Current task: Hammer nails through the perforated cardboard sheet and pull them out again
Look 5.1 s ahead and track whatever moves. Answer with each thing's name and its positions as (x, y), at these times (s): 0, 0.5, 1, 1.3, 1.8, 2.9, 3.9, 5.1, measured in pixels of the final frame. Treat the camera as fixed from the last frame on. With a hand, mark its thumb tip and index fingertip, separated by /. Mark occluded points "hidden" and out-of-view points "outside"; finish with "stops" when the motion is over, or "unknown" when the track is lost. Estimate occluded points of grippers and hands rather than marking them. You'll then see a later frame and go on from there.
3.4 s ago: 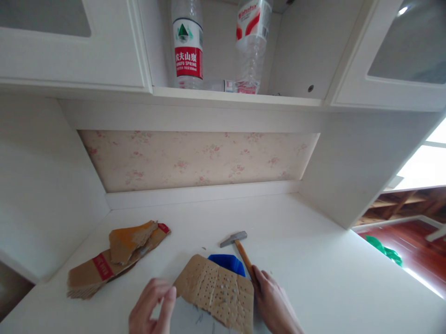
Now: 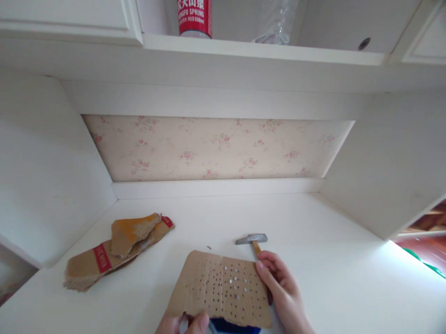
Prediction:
perforated cardboard sheet: (222, 289) (241, 245) (229, 227) (223, 234) (211, 238) (213, 239) (214, 231) (216, 237)
right hand: (260, 263)/(258, 258) (273, 246)/(270, 241) (261, 231)/(256, 229) (257, 238)/(252, 236) (241, 242)/(236, 243) (239, 244)/(236, 244) (241, 245)/(236, 240) (232, 261)/(225, 244)

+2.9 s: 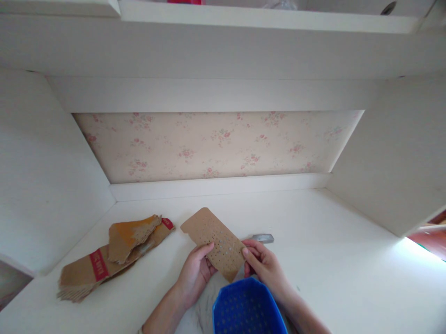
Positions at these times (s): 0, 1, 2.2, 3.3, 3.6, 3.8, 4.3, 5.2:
perforated cardboard sheet: (215, 241) (217, 233) (219, 239) (223, 243) stops
left hand: (215, 244)/(220, 239) (220, 245)/(225, 240) (217, 244)/(223, 240) (220, 245)/(227, 246) stops
right hand: (244, 247)/(240, 247) (246, 249)/(241, 242) (237, 266)/(229, 247) (235, 273)/(225, 255) (243, 285)/(227, 256) (241, 284)/(227, 256) (240, 291)/(225, 255) (233, 276)/(225, 270)

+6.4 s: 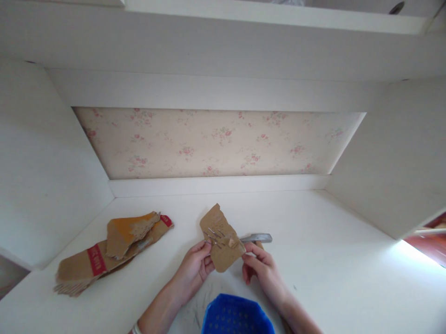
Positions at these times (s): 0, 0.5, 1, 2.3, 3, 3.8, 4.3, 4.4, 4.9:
perforated cardboard sheet: (222, 238) (225, 239) (229, 243) (212, 232) (222, 241) (220, 245) (220, 248) (222, 251) (225, 251)
left hand: (215, 245)/(216, 243) (218, 244)/(219, 244) (221, 245)/(222, 248) (206, 238)/(207, 235) (214, 240)/(216, 240) (211, 238)/(214, 235) (214, 241)/(217, 241) (216, 242)/(218, 246) (220, 247)/(221, 258)
right hand: (242, 254)/(240, 256) (233, 260)/(229, 262) (233, 266)/(230, 269) (238, 249)/(235, 254) (240, 262)/(227, 236) (238, 254)/(225, 245) (239, 258)/(225, 246) (237, 258)/(225, 249) (242, 258)/(228, 247)

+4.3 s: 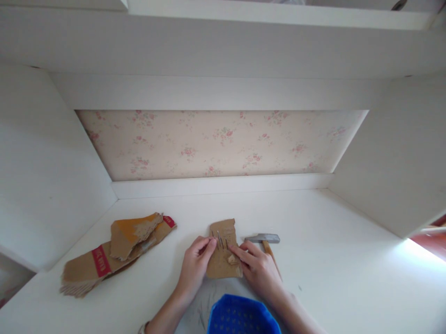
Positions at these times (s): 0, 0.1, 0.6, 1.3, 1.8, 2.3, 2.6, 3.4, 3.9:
perforated cardboard sheet: (224, 249) (225, 252) (229, 251) (231, 244) (228, 244) (228, 244) (234, 238) (226, 232) (242, 244)
left hand: (217, 241)/(220, 241) (219, 243)/(221, 246) (223, 247)/(224, 258) (217, 241)/(219, 240) (217, 237)/(221, 237) (220, 242)/(226, 246) (214, 245)/(214, 240) (218, 244)/(221, 236) (229, 257)/(237, 248)
right hand: (242, 258)/(228, 247) (241, 258)/(228, 249) (245, 259)/(231, 247) (251, 253)/(238, 240) (244, 254)/(233, 245) (245, 253)/(234, 244) (251, 246)/(241, 237) (237, 252)/(232, 249) (236, 254)/(235, 264)

